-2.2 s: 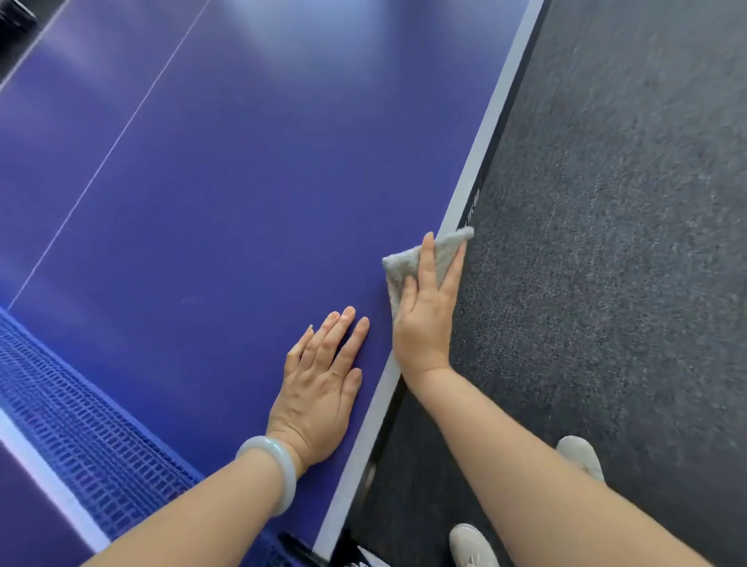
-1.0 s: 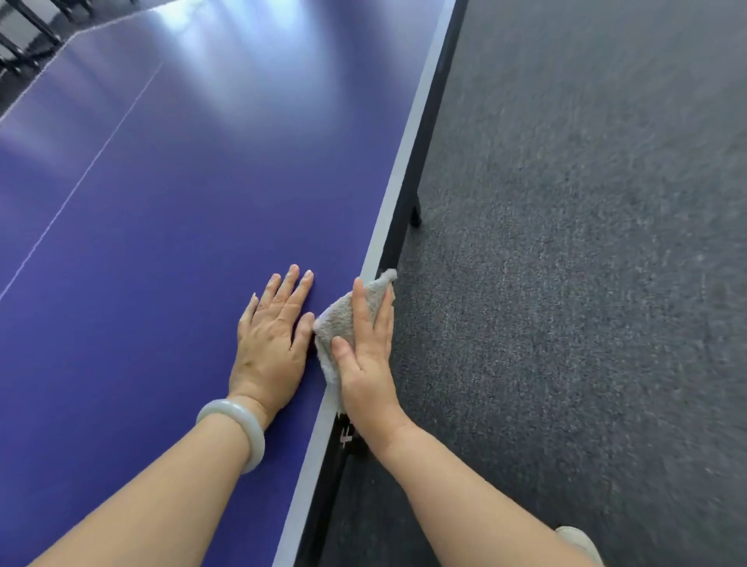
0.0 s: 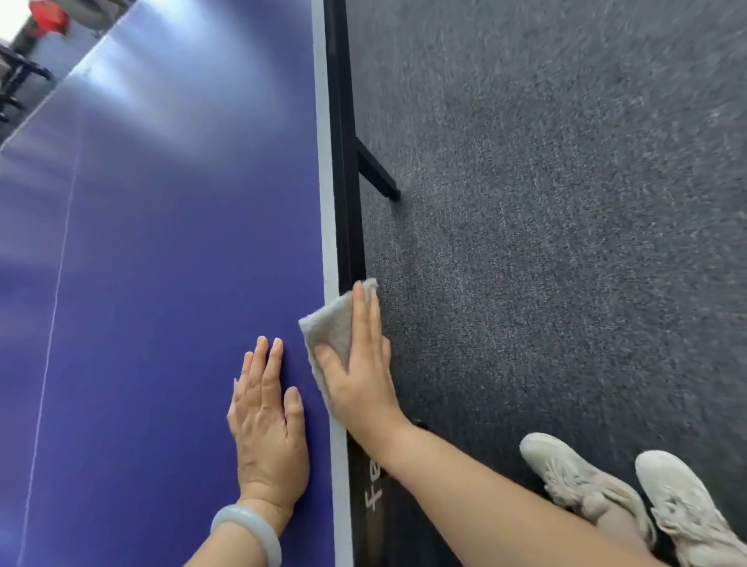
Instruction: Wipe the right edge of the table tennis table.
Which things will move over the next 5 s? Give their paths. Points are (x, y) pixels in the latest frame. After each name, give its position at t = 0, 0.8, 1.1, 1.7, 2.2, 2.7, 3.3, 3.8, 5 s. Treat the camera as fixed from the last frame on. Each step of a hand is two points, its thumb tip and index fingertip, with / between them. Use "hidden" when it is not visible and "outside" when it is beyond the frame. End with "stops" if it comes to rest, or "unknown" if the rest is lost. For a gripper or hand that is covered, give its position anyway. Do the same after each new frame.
gray cleaning cloth: (335, 331) (332, 286) (333, 208) (334, 112) (332, 108) (332, 110) (329, 55) (329, 32) (333, 3)
left hand: (285, 389)/(272, 342) (321, 172)/(309, 138) (305, 170)/(304, 140) (306, 173)/(303, 140) (307, 172)/(306, 138) (284, 115)/(279, 89) (292, 73)/(277, 49) (294, 71)/(278, 50) (286, 31)/(278, 12)
right hand: (311, 336)/(356, 279) (316, 284)/(361, 237) (315, 200)/(361, 175) (322, 96)/(360, 100) (316, 97)/(360, 99) (314, 99)/(355, 95) (311, 43)/(358, 49) (311, 15)/(358, 33) outside/(345, 15)

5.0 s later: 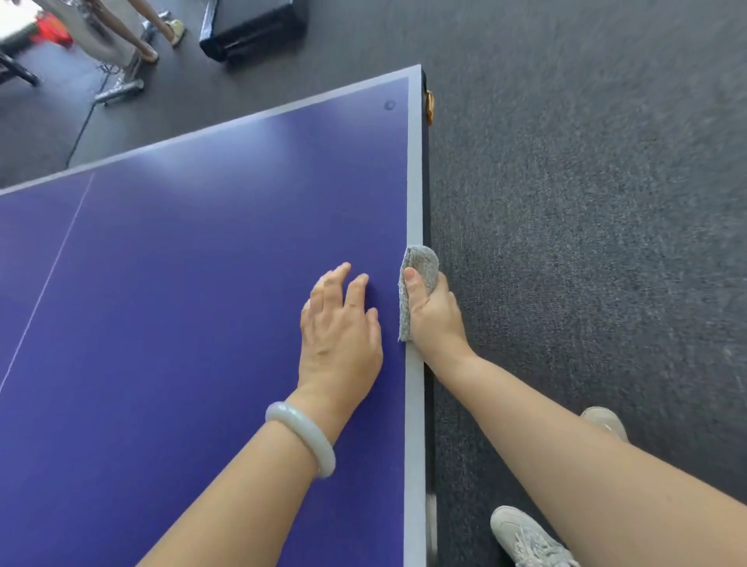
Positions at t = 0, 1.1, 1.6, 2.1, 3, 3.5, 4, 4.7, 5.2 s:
gray cleaning cloth: (419, 271) (409, 114) (412, 81) (405, 78) (414, 202) (421, 267) (418, 262) (417, 397) (418, 489)
left hand: (367, 311)/(356, 276) (378, 220)/(367, 186) (379, 220)/(369, 189) (379, 222)/(368, 189) (379, 219)/(366, 190) (379, 222)/(367, 190) (381, 295)/(373, 260) (376, 409)/(364, 356) (375, 405)/(364, 354)
right hand: (406, 268)/(425, 272) (398, 108)/(428, 105) (413, 65)/(424, 102) (401, 80)/(434, 57) (399, 186)/(429, 202) (406, 251)/(430, 259) (408, 255)/(416, 263) (399, 398)/(437, 359) (399, 493)/(442, 433)

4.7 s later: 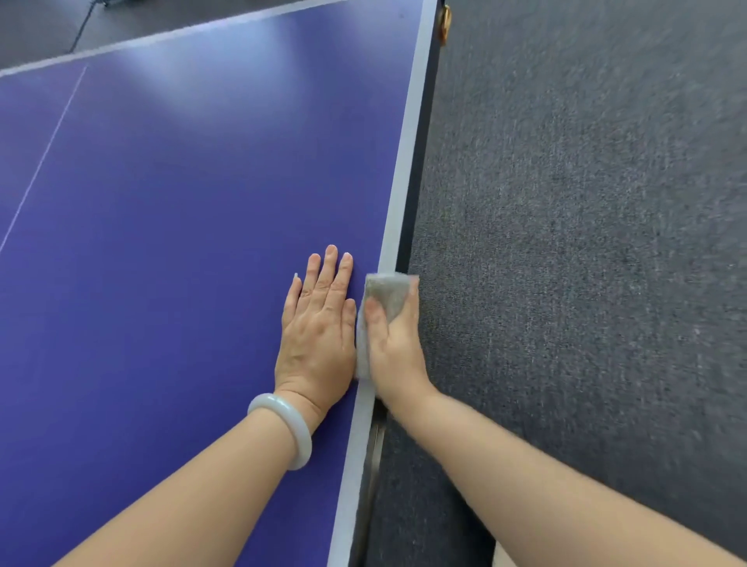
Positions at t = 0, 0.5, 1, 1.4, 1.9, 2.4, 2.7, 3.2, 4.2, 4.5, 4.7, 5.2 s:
gray cleaning cloth: (386, 302) (374, 374) (371, 395) (364, 437) (361, 422) (341, 562) (364, 427) (365, 442) outside outside outside outside
left hand: (346, 300)/(342, 256) (345, 299)/(341, 254) (344, 297)/(343, 254) (344, 295)/(341, 253) (321, 424)/(328, 382) (289, 564)/(287, 499) (289, 565)/(288, 496) (288, 564)/(285, 497) outside outside outside outside
right hand: (368, 296)/(412, 272) (356, 373)/(404, 334) (356, 392)/(401, 350) (347, 431)/(388, 385) (344, 429)/(387, 383) outside/(375, 502) (350, 435)/(393, 398) (351, 451)/(391, 417) outside/(356, 560) outside outside outside

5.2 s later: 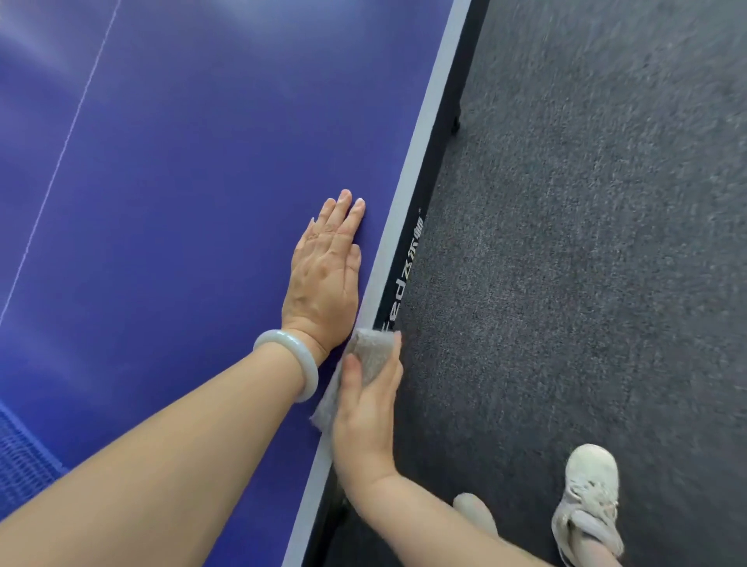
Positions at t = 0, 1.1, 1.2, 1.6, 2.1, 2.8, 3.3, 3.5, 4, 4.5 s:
gray cleaning cloth: (366, 360) (397, 247) (380, 307) (380, 305) (292, 551) (310, 559) (343, 442) (386, 283) (389, 269) (422, 173)
left hand: (347, 245)/(353, 202) (325, 371)/(332, 325) (328, 374)/(333, 327) (324, 371)/(333, 326) (322, 369)/(332, 325) (323, 369)/(333, 325) (324, 368)/(334, 324) (327, 369)/(336, 325) (340, 344)/(344, 307) (402, 94)/(400, 42)
right hand: (350, 344)/(398, 320) (382, 247)/(412, 253) (361, 308)/(403, 301) (369, 299)/(401, 290) (304, 492)/(286, 517) (329, 486)/(306, 505) (324, 418)/(363, 384) (372, 257)/(410, 249) (366, 254)/(420, 238) (402, 156)/(439, 158)

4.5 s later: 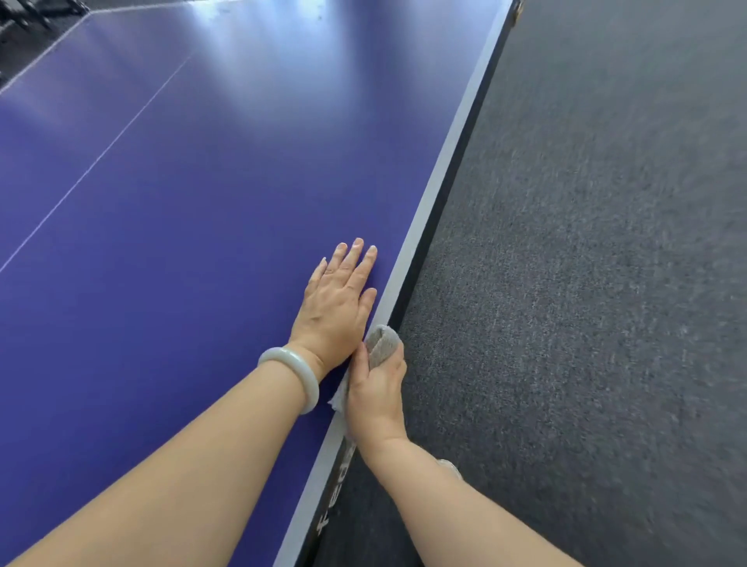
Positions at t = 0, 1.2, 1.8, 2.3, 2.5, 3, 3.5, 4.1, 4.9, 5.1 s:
gray cleaning cloth: (376, 352) (457, 146) (497, 37) (498, 40) (499, 42) (511, 16) outside outside outside outside
left hand: (364, 286)/(366, 245) (438, 85)/(434, 62) (444, 77)/(437, 62) (464, 61)/(463, 41) (482, 24)/outside (484, 19)/(479, 6) (483, 19)/(477, 12) (476, 20)/(471, 14) (409, 1)/(387, 2) (407, 1)/(387, 2)
right hand: (358, 340)/(393, 334) (450, 127)/(468, 140) (493, 17)/(498, 41) (493, 20)/(504, 45) (491, 25)/(499, 44) outside/(501, 5) outside outside outside outside

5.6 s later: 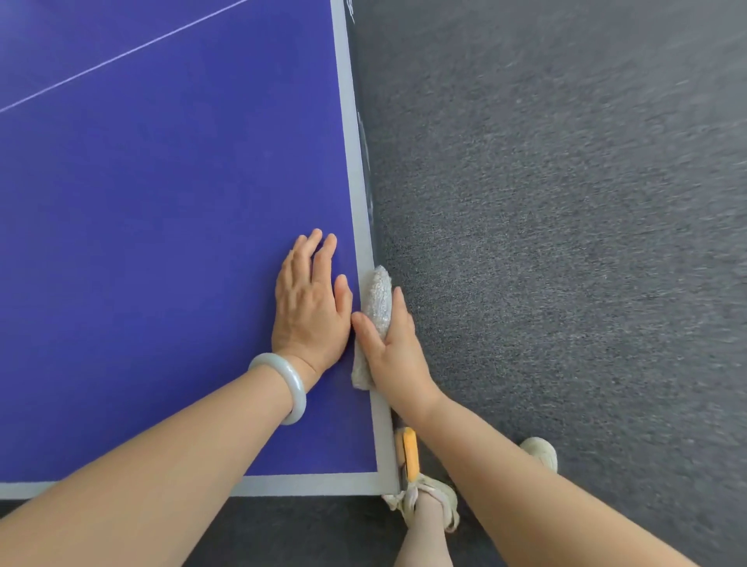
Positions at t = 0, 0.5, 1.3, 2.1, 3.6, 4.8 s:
gray cleaning cloth: (375, 316) (371, 246) (375, 308) (370, 226) (356, 131) (360, 163)
left hand: (335, 278)/(325, 241) (332, 276)/(326, 240) (336, 275)/(331, 245) (335, 103)/(327, 76) (333, 101)/(326, 75) (320, 113)/(318, 94)
right hand: (357, 317)/(394, 284) (359, 240)/(375, 228) (359, 303)/(388, 272) (358, 219)/(385, 203) (355, 113)/(366, 104) (351, 155)/(369, 154)

